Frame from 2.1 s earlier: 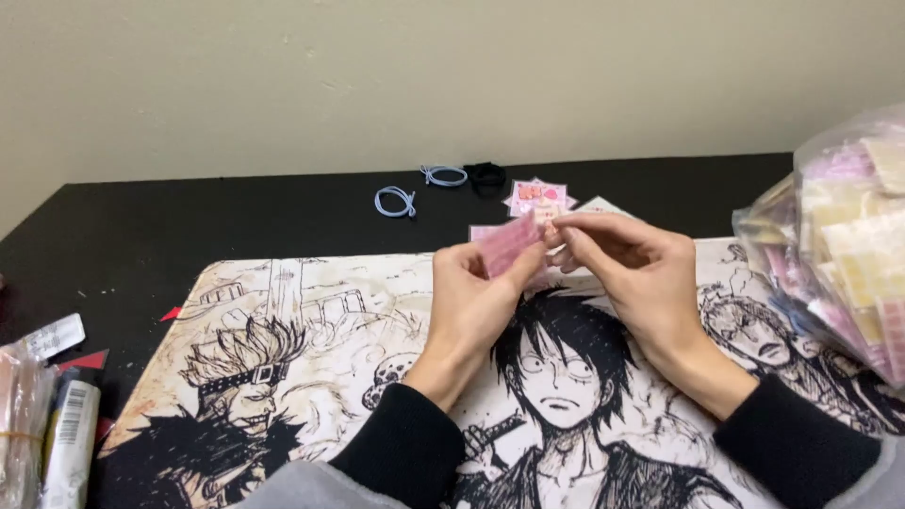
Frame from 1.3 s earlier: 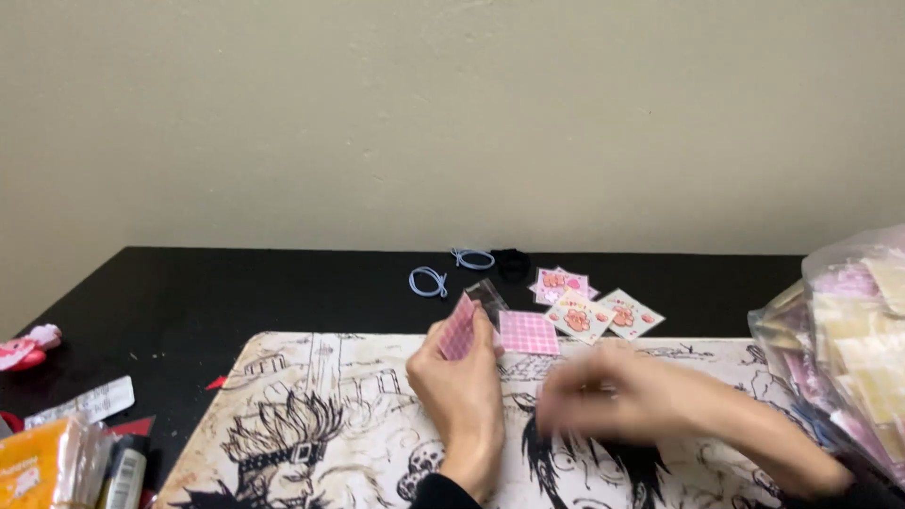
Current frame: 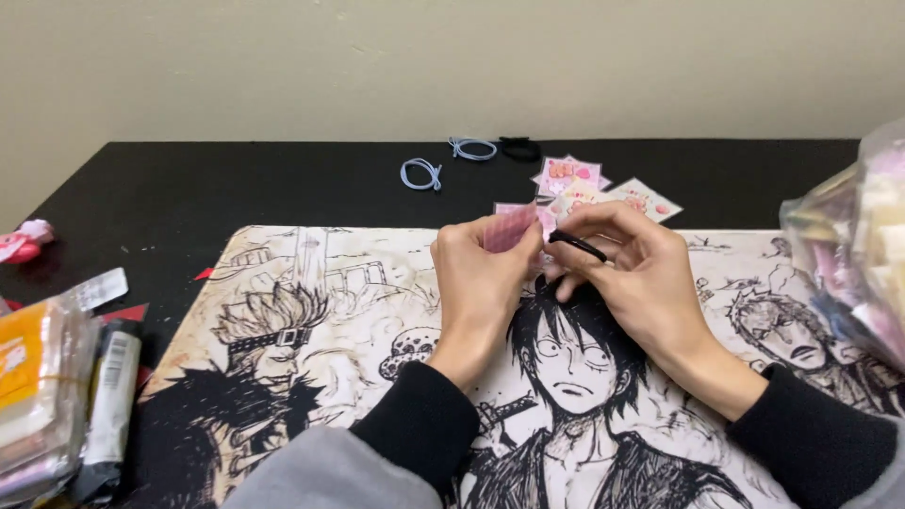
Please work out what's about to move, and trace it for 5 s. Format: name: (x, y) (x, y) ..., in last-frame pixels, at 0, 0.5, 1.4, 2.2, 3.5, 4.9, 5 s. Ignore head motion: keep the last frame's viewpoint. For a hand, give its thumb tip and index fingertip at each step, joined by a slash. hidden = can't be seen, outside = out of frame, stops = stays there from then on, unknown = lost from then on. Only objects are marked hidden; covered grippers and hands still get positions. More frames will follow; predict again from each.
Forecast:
pink gingham pouch: (509, 229) (523, 236) (535, 252) (537, 252) (573, 223) (567, 248) (568, 248)
black hair tie: (578, 247) (585, 229) (581, 237) (583, 236) hidden hidden hidden
left hand: (546, 222)/(542, 212) (562, 233)/(560, 216) (575, 245)/(558, 225) (580, 251)/(568, 231) (555, 232)/(543, 206) (575, 254)/(565, 224) (575, 249)/(567, 223)
right hand: (553, 252)/(559, 228) (561, 238)/(567, 219) (566, 233)/(563, 226) (565, 234)/(566, 230) (569, 239)/(558, 236) (590, 221)/(584, 189) (585, 233)/(583, 190)

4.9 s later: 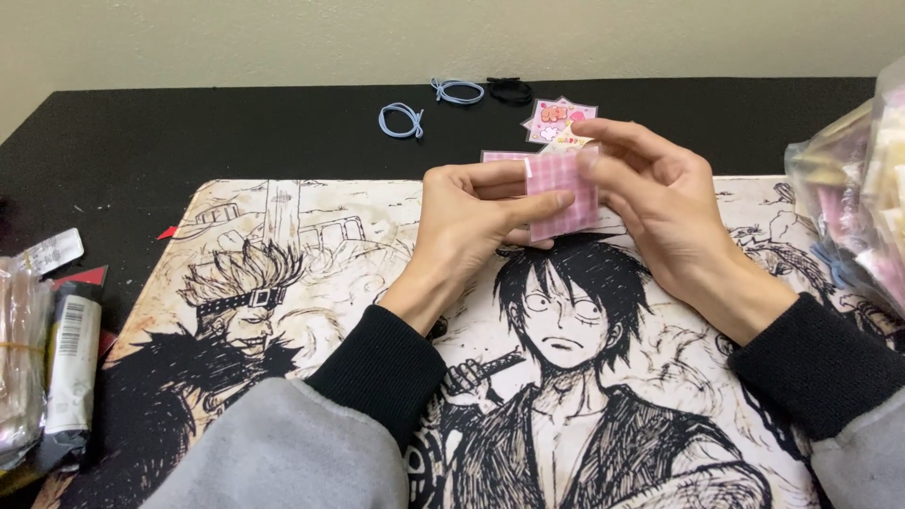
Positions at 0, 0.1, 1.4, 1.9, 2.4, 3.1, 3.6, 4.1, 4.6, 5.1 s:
pink gingham pouch: (561, 194) (562, 193) outside outside hidden hidden hidden hidden hidden hidden
pink gingham pouch: (502, 157) (502, 157) (502, 157) (516, 166) (578, 192) (425, 138) (437, 167) (550, 210) (539, 203) (548, 227)
black hair tie: (509, 91) (509, 91) (509, 91) (509, 91) (509, 91) (509, 91) (550, 100) (643, 185) (600, 199) (610, 199)
right hand: (587, 163)/(581, 128) (580, 177)/(579, 130) outside outside outside (526, 129)/(529, 123) (582, 104)/(560, 93) (653, 165)/(639, 162) (565, 210)/(571, 187) (568, 198)/(568, 180)

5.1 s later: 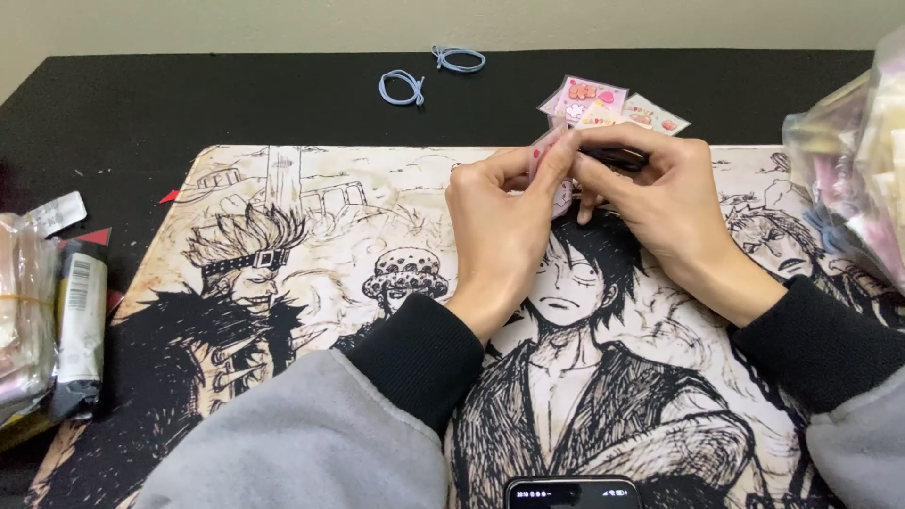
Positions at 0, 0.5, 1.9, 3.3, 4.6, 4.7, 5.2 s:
pink gingham pouch: (552, 167) (563, 143) (583, 125) (554, 126) (557, 134) (542, 139) (608, 78)
black hair tie: (611, 156) (635, 138) (659, 135) (689, 127) (628, 165) (624, 167) (655, 146)
left hand: (571, 147)/(571, 163) (565, 148)/(568, 137) (567, 148)/(544, 201) (595, 132)/(546, 104) (571, 156)/(524, 79) (558, 162)/(513, 97) (551, 152)/(550, 149)
right hand: (569, 156)/(569, 138) (594, 125)/(589, 130) (615, 116)/(616, 86) (637, 94)/(625, 101) (571, 166)/(564, 145) (564, 173)/(556, 153) (586, 133)/(589, 119)

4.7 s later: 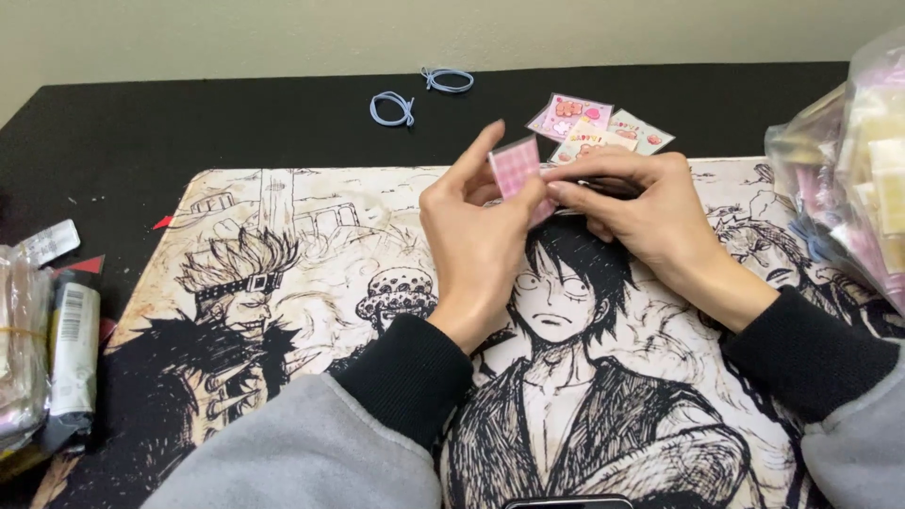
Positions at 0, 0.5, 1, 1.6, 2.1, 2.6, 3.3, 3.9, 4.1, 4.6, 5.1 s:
pink gingham pouch: (520, 177) (538, 181) (562, 193) (555, 180) (529, 159) (513, 174) (539, 180) (539, 180) (566, 163) (570, 147) (548, 132)
black hair tie: (611, 185) (639, 166) (620, 181) (647, 153) (657, 153) (611, 182) (600, 184) (598, 181) hidden hidden hidden
left hand: (546, 183)/(501, 119) (539, 172)/(538, 169) (570, 200)/(572, 164) (538, 163)/(542, 152) (557, 156)/(530, 122) (545, 168)/(539, 147) (589, 194)/(568, 156) (582, 198)/(568, 172) (597, 194)/(567, 138) (565, 170)/(547, 139) (539, 153)/(524, 136)
right hand: (553, 192)/(544, 173) (572, 153)/(574, 140) (555, 177)/(558, 154) (607, 131)/(592, 161) (610, 124)/(592, 142) (561, 177)/(567, 135) (579, 153)/(588, 136) (554, 187)/(551, 172) (576, 164)/(568, 159) (578, 158)/(560, 167) (579, 164)/(579, 132)

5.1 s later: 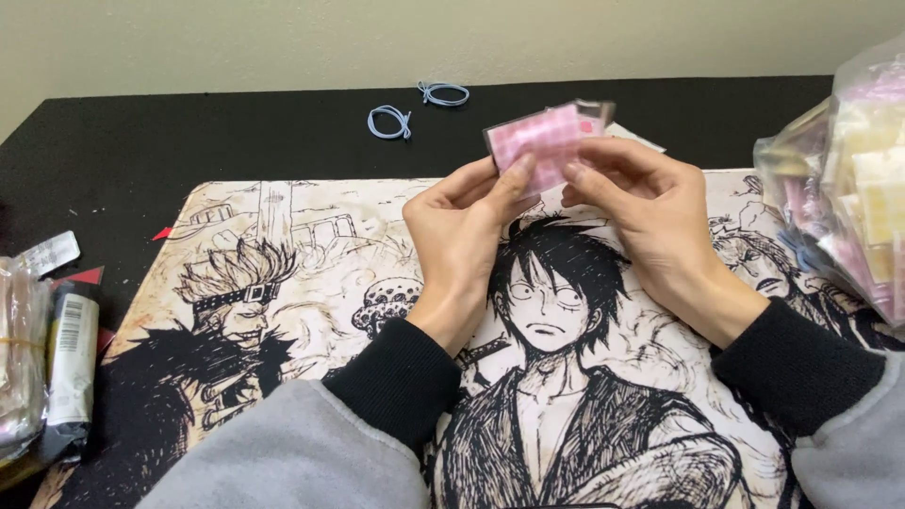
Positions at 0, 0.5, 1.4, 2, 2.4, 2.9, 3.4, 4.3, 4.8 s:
pink gingham pouch: (540, 147) (561, 209) (561, 194) (590, 145) (852, 22) outside hidden hidden hidden
yellow gingham pouch: (580, 154) (580, 154) (580, 154) (580, 154) (580, 154) (581, 208) (564, 198) (518, 171) (528, 194)
light blue hair tie: (444, 93) (444, 93) (444, 93) (444, 93) (444, 93) (444, 93) (444, 93) (498, 80) (601, 207)
left hand: (531, 167)/(517, 151) (562, 174)/(568, 171) (550, 170)/(558, 166) (546, 143)/(537, 138) (611, 232)/(586, 171) (578, 240)/(561, 243) (553, 245)/(594, 196) (505, 171)/(508, 147) (534, 200)/(540, 200)
right hand: (571, 177)/(570, 146) (587, 167)/(580, 152) (591, 160)/(582, 137) (625, 125)/(618, 119) outside outside outside (513, 91)/(502, 82) (619, 154)/(592, 196)

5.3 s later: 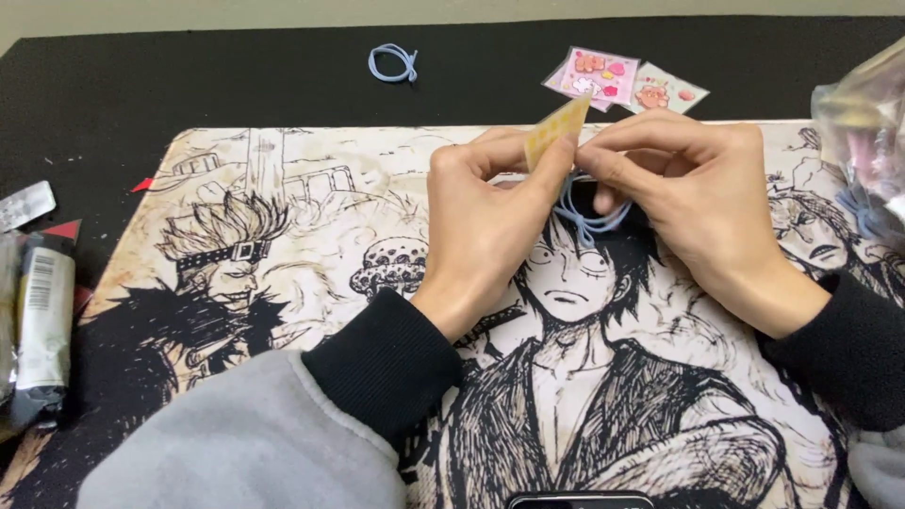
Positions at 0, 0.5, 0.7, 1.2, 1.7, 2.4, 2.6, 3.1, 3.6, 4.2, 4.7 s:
yellow gingham pouch: (557, 134) (574, 162) (545, 142) (479, 105) (501, 127) (561, 159) (532, 144) (544, 153) (533, 146) (599, 135) (561, 117)
light blue hair tie: (593, 206) (615, 223) (625, 216) (572, 234) (612, 179) (640, 150) (618, 126) (628, 129) (615, 135) hidden hidden
left hand: (568, 141)/(582, 141) (580, 147)/(589, 137) (545, 126)/(559, 139) (510, 112)/(521, 146) (533, 134)/(514, 193) (615, 181)/(599, 170) (575, 155)/(565, 135) (593, 171)/(582, 143) (590, 157)/(574, 129) (577, 143)/(559, 111) (550, 122)/(525, 102)
right hand: (583, 157)/(582, 146) (595, 148)/(585, 143) (615, 127)/(599, 129) (529, 273)/(511, 190) (557, 191)/(559, 174) (599, 126)/(605, 113) (582, 149)/(590, 106) (589, 150)/(592, 130) (584, 153)/(582, 126) (608, 127)/(584, 134) (622, 131)/(627, 69)

